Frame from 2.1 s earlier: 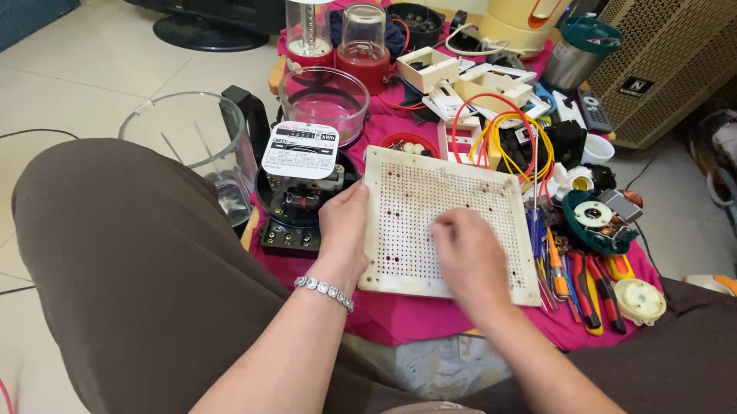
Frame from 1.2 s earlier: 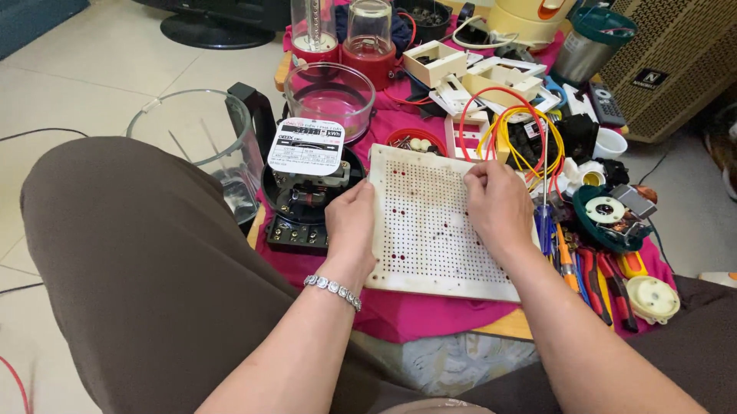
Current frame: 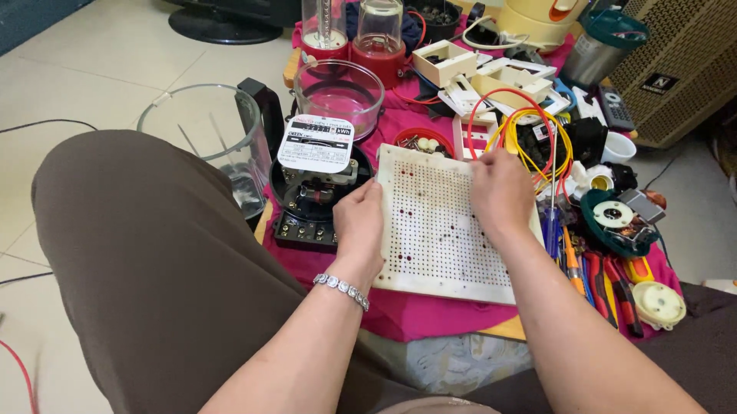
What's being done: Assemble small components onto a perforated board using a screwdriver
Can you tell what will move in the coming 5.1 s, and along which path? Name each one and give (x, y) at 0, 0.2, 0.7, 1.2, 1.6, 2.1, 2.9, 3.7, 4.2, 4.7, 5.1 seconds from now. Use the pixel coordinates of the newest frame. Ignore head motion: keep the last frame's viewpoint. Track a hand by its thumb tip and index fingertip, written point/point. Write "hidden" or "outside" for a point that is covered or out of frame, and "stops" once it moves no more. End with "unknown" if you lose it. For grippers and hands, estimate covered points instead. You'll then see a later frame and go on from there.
white perforated board: (456, 223) (458, 222) (459, 222) (460, 222) (459, 225) (462, 223) (461, 224) (460, 223) (469, 223) (465, 210) (458, 203)
left hand: (380, 187)/(377, 180) (381, 186)/(379, 180) (380, 187)/(378, 180) (382, 188)/(380, 180) (380, 189)/(379, 181) (383, 188)/(383, 181) (381, 189)/(380, 182) (338, 169)/(375, 177) (368, 169)/(384, 169) (379, 169)/(378, 157) (372, 173)/(379, 160)
right hand: (477, 166)/(482, 168) (451, 157)/(450, 159) (401, 163)/(399, 150) (400, 153)/(400, 147) (390, 155)/(386, 148) (388, 144)/(389, 138) (387, 165)/(385, 162) (395, 190)/(390, 192) (391, 219)/(392, 215) (397, 255)/(393, 248) (404, 260)/(407, 258)

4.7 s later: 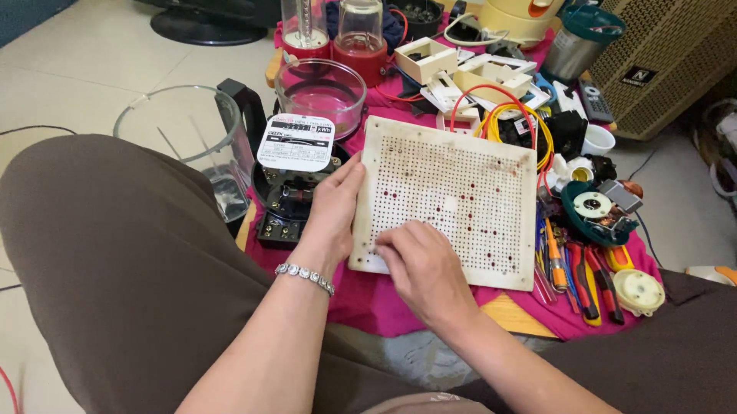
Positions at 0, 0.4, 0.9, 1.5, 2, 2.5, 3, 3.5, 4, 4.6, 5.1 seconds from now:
white perforated board: (447, 201) (439, 195) (432, 190) (426, 191) (433, 194) (429, 193) (431, 195) (441, 196) (440, 193) stops
left hand: (359, 164)/(359, 152) (353, 169)/(359, 155) (349, 170)/(351, 158) (344, 162)/(341, 152) (371, 169)/(346, 150) (368, 167)/(344, 149) (372, 171)/(346, 147) (380, 172)/(353, 150) (378, 173)/(352, 152) stops
right hand: (379, 249)/(375, 242) (386, 253)/(389, 251) (375, 270)/(376, 264) (456, 251)/(455, 246) (465, 251)/(466, 247) (520, 252)/(523, 253) (515, 240)/(519, 242) (517, 191)/(521, 191) (516, 151)/(519, 150) (514, 152)/(518, 153) (475, 125)/(477, 125)

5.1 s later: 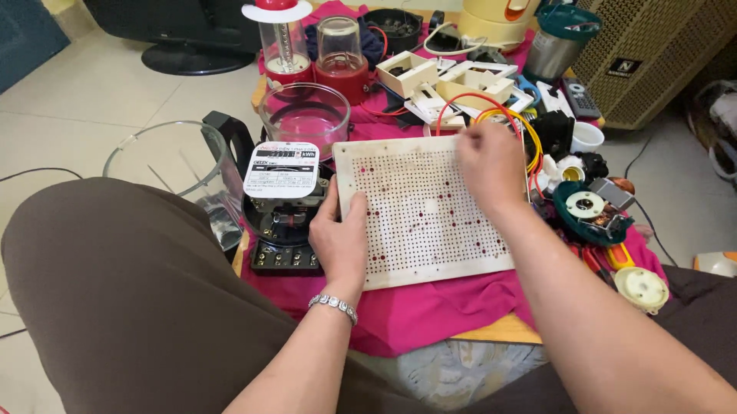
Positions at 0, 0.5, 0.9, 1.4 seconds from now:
right hand: (464, 141)/(466, 140) (419, 144)/(420, 143) (446, 149)/(443, 147) (494, 142)/(497, 142)

